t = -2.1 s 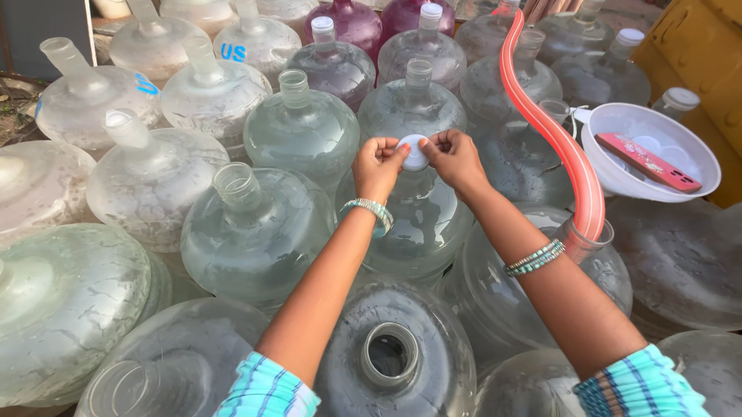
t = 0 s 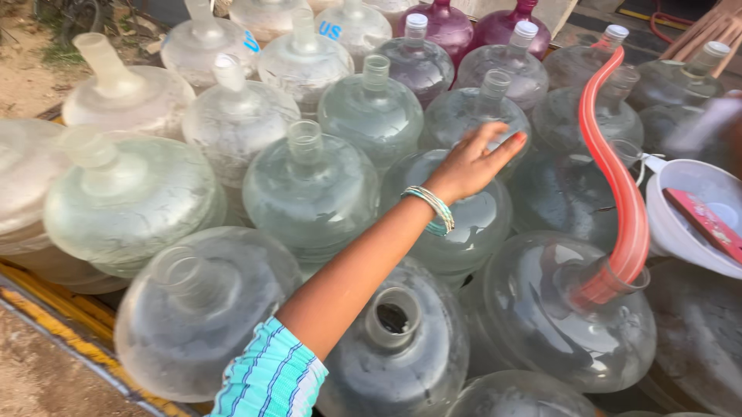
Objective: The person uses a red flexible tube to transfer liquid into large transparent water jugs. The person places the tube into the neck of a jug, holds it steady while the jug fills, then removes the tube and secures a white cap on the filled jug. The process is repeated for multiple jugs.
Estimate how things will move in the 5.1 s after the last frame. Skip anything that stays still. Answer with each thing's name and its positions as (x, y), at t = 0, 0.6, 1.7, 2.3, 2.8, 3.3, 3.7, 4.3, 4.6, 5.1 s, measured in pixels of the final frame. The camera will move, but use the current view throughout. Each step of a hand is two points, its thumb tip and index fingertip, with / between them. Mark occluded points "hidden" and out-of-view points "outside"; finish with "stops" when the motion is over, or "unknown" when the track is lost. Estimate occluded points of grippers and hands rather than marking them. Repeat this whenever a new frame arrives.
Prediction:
white bottle cap: hidden (469, 154) (469, 154) (469, 154) (469, 154) (469, 154) (469, 154) (473, 165) (471, 167) (459, 169)
white bottle cap: (696, 125) (307, 160) (314, 135) (311, 135) (299, 135) (298, 133) (313, 137) stops
white bottle cap: hidden hidden hidden hidden hidden outside (550, 70) (453, 71) (423, 71) (386, 71)
left hand: (518, 140)/(502, 120) (314, 154)/(321, 154) (319, 117)/(317, 124) (303, 107)/(296, 113) (281, 112)/(277, 118) (281, 115)/(276, 117) (427, 81)/(426, 81) (392, 15)/(361, 44) (420, 59)/(387, 70) (394, 92)/(384, 65)
right hand: (693, 149)/(684, 132) (319, 162)/(325, 155) (319, 112)/(329, 128) (639, 129)/(643, 121) (717, 212)/outside (726, 195)/outside (555, 100)/(583, 81) (464, 159)/(476, 163) (461, 165)/(470, 167) (453, 173)/(460, 172)

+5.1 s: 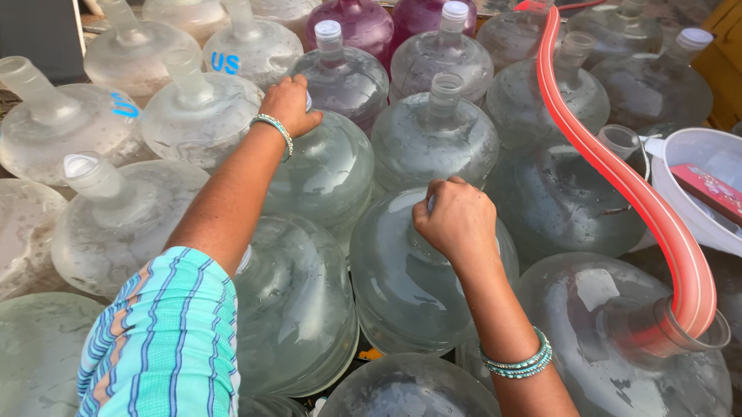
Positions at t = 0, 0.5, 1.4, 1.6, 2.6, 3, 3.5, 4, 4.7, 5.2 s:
white bottle cap: (432, 204) (433, 217) (450, 208) stops
white bottle cap: hidden hidden hidden hidden hidden (721, 192) (697, 146) (597, 124) (588, 133) (600, 128)
red flexible tube: (626, 180) (626, 180) (626, 180) (626, 180) (570, 184) (565, 197) (578, 204) (580, 207) (595, 209) (600, 207)
left hand: (322, 116)/(301, 87) (315, 112)/(310, 102) (405, 136)/(386, 119) (468, 141)/(448, 130) (597, 184)/(581, 183) (585, 192)/(573, 191) (602, 202)/(584, 200) (606, 209)/(588, 203) (629, 208)/(601, 203) (632, 210)/(603, 201)
right hand: (424, 205)/(432, 200) (425, 215)/(436, 215) (402, 202)/(422, 181) (450, 218)/(471, 174) (670, 207)/(688, 191) (708, 168)/(696, 171) (689, 119)/(666, 121) (573, 113)/(580, 108) (566, 137)/(586, 121) (567, 143)/(586, 121)

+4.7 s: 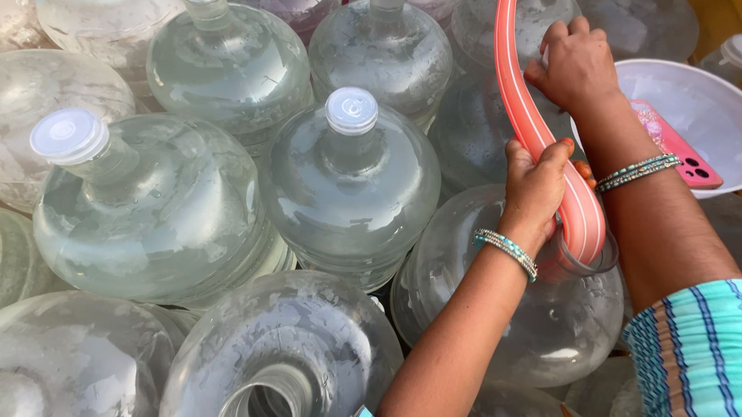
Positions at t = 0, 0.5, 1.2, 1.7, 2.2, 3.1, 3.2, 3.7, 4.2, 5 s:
white bottle cap: (546, 56) (558, 49) (552, 59) hidden hidden (567, 51) stops
white funnel holding a pink phone: (678, 130) (678, 130) (678, 130) (678, 130) (678, 130) outside outside outside (235, 70) (252, 87)
red flexible tube: (538, 141) (544, 140) (537, 149) (556, 153) (542, 147) (530, 124) (530, 124) (525, 107) (528, 129) (518, 116)
left hand: (571, 141)/(547, 136) (575, 144)/(550, 135) (568, 160)/(547, 150) (590, 164)/(561, 147) (572, 158)/(552, 155) (558, 130)/(540, 124) (558, 130)/(540, 124) (561, 131)/(540, 129) (560, 138)/(542, 133) (516, 104)/(502, 112)

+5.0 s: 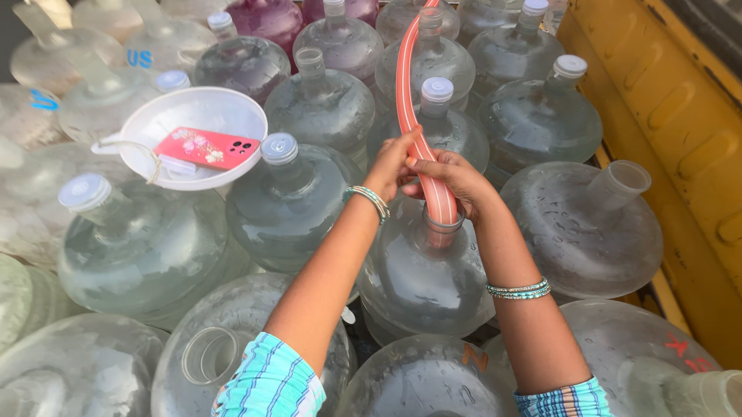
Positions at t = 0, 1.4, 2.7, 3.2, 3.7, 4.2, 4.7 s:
red flexible tube: (415, 139) (426, 114) (434, 122) stops
left hand: (416, 131)/(415, 139) (445, 115)/(434, 113) (455, 110)/(441, 109) (456, 113)/(443, 117) stops
right hand: (416, 161)/(406, 161) (424, 179)/(455, 142) (436, 176)/(457, 147) stops

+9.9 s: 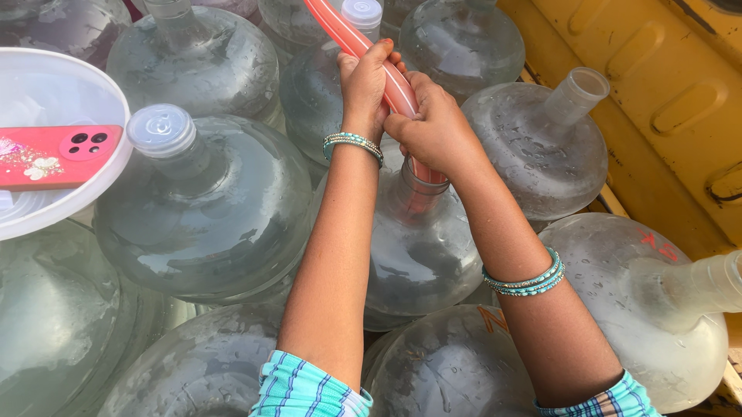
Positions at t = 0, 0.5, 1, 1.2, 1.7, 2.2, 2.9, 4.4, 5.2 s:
red flexible tube: (365, 52) (367, 52) (366, 51) (366, 51) (366, 50) (365, 50) (366, 50) (391, 74) (367, 49)
left hand: (388, 39)/(371, 45) (389, 39)/(371, 43) (388, 40)/(374, 42) (388, 40)/(374, 42) (389, 39)/(373, 41) (389, 40)/(373, 42) (390, 40)/(374, 42) (389, 39)/(388, 46) (391, 36)/(376, 42)

